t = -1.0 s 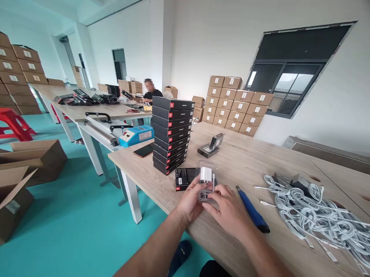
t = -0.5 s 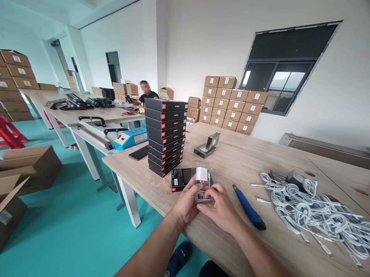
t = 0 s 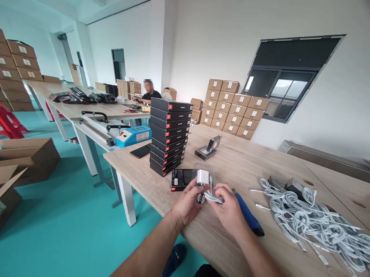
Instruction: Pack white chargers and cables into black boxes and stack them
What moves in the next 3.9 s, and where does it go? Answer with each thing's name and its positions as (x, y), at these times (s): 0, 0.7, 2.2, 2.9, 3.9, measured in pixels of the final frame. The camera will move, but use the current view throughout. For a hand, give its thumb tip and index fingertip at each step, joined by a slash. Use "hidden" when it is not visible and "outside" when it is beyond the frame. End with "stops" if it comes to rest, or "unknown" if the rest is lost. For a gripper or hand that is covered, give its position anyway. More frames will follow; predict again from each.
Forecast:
black charger box: (182, 179) (182, 179) (198, 179) (199, 172) (203, 186)
white charger in clear tray: (203, 183) (203, 189) (232, 172) (224, 171) hidden
coiled white cable: (213, 198) (233, 189) hidden hidden hidden
left hand: (206, 187)/(205, 179) (205, 197)/(207, 181) (207, 181)/(205, 166) (202, 185)/(206, 156) (215, 200)/(217, 168)
right hand: (210, 198)/(213, 198) (223, 188)/(217, 186) (245, 175)/(246, 176) (235, 176)/(238, 169) unknown

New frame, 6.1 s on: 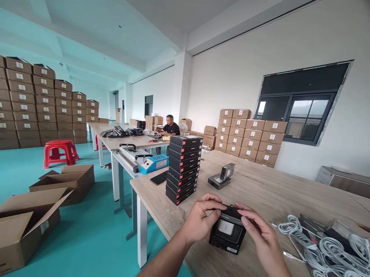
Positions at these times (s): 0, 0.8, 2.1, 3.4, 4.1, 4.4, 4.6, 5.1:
black charger box: (227, 231) (231, 221) (186, 132) stops
white charger in clear tray: (225, 228) (230, 214) hidden hidden hidden hidden hidden hidden
black charger box: (227, 172) (227, 172) (227, 172) (227, 204) (210, 207) stops
white charger in clear tray: hidden hidden hidden (229, 200) (209, 199) stops
blue utility knife: (277, 264) (277, 264) (277, 264) (277, 264) (244, 219) (224, 226) stops
left hand: (223, 210)/(229, 210) (225, 252)/(217, 200) (231, 167)/(225, 153) (218, 195)/(232, 202) (200, 188)/(215, 199) (195, 188)/(211, 197) stops
right hand: (243, 217)/(237, 213) (247, 214)/(245, 208) (226, 228)/(216, 223) (227, 221)/(241, 200) (246, 227)/(245, 217) (230, 231)/(225, 219) stops

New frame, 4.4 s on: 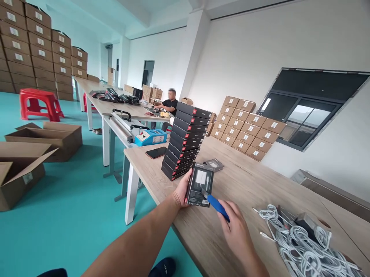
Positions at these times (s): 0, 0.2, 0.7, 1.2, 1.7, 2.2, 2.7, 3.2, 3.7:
black charger box: (200, 185) (200, 186) (200, 186) (204, 196) (205, 195) (201, 182) (203, 180) (205, 193) (200, 185)
white charger in clear tray: (201, 178) (201, 178) (202, 178) (208, 187) (210, 188) (203, 175) (207, 179) (211, 187) (201, 176)
blue utility knife: (218, 206) (218, 206) (217, 206) (220, 200) (200, 201) (227, 198) (216, 205) (222, 204) (220, 201)
left hand: (192, 168)/(206, 179) (192, 168)/(205, 180) (193, 168)/(206, 180) (202, 174)/(214, 190) (203, 175)/(215, 190) (199, 175)/(205, 176) (209, 190)/(210, 184) (209, 190)/(213, 188) (195, 170)/(207, 180)
right hand: (221, 210)/(217, 200) (221, 211)/(217, 199) (221, 211)/(217, 200) (224, 207)/(220, 195) (212, 206)/(205, 194) (228, 203)/(227, 194) (215, 205)/(214, 201) (222, 198)/(221, 199) (221, 208)/(219, 200)

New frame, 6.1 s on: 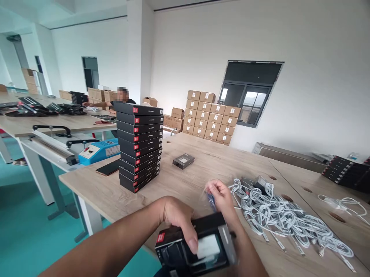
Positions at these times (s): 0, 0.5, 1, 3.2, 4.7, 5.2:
black charger box: (195, 246) (199, 212) (204, 210) (190, 205) (152, 217) (153, 212)
white charger in clear tray: (207, 247) (198, 202) (200, 198) hidden hidden hidden
clear plastic wrap: (207, 196) (216, 184) (185, 213) hidden hidden hidden
left hand: (187, 248)/(196, 241) (194, 185)/(198, 189) (204, 189)/(205, 188) (209, 221)/(206, 193) (175, 233)/(170, 199) (174, 218)/(170, 186)
right hand: (209, 183)/(210, 189) (214, 182)/(212, 186) (217, 177)/(209, 183) outside (181, 206)/(182, 193) (178, 204)/(181, 202)

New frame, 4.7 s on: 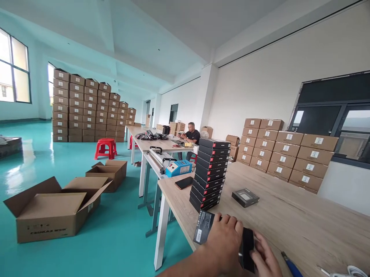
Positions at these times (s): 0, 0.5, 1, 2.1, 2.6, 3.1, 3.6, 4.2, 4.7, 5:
black charger box: (223, 238) (225, 233) (211, 216) stops
white charger in clear tray: hidden hidden (281, 234) (250, 224) (242, 225) (244, 227) (244, 229) (245, 230) (254, 242) (258, 248)
coiled white cable: hidden hidden (265, 238) (268, 242) (257, 245) (262, 241) (254, 251) (275, 248) hidden hidden
left hand: (246, 273)/(239, 229) (244, 254)/(238, 214) (249, 215)/(251, 217) (250, 225)/(249, 220) (248, 236)/(250, 224) (245, 240)/(251, 229) (249, 238)/(250, 230) (248, 237)/(253, 227) (257, 248)/(260, 241) (258, 245)/(258, 230)
right hand: (250, 244)/(251, 230) (249, 239)/(251, 239) (301, 232)/(296, 233) (258, 242)/(262, 242) (251, 243)/(246, 226) (257, 241)/(249, 223) (254, 250)/(247, 224) (265, 241)/(258, 226) (350, 263)/outside (274, 231)/(269, 228)

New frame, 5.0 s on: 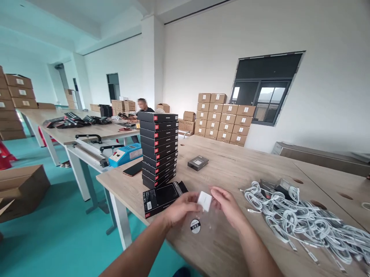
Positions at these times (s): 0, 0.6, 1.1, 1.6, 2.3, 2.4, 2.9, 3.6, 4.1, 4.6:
black charger box: (162, 199) (176, 206) (179, 196) (179, 198) (195, 196) (203, 192) (207, 203) (203, 210) (200, 210) (194, 167)
white charger in clear tray: (203, 206) (212, 180) (207, 183) (207, 185) (218, 185) (216, 172) (204, 201) (202, 205) (202, 204) (197, 160)
left hand: (202, 205)/(203, 192) (184, 216)/(187, 187) (182, 208)/(188, 172) (182, 214)/(189, 177) (203, 211)/(207, 170) (212, 207)/(202, 164) (203, 196)/(190, 176) (199, 191)/(203, 185) (196, 194)/(204, 191) (188, 189)/(191, 154)
right hand: (214, 188)/(211, 187) (222, 184)/(225, 178) (217, 185)/(220, 177) (215, 188)/(219, 179) (216, 193)/(214, 187) (222, 186)/(220, 180) (217, 186)/(222, 179) (216, 191)/(214, 186) (214, 196)/(210, 192) (220, 186)/(214, 182)

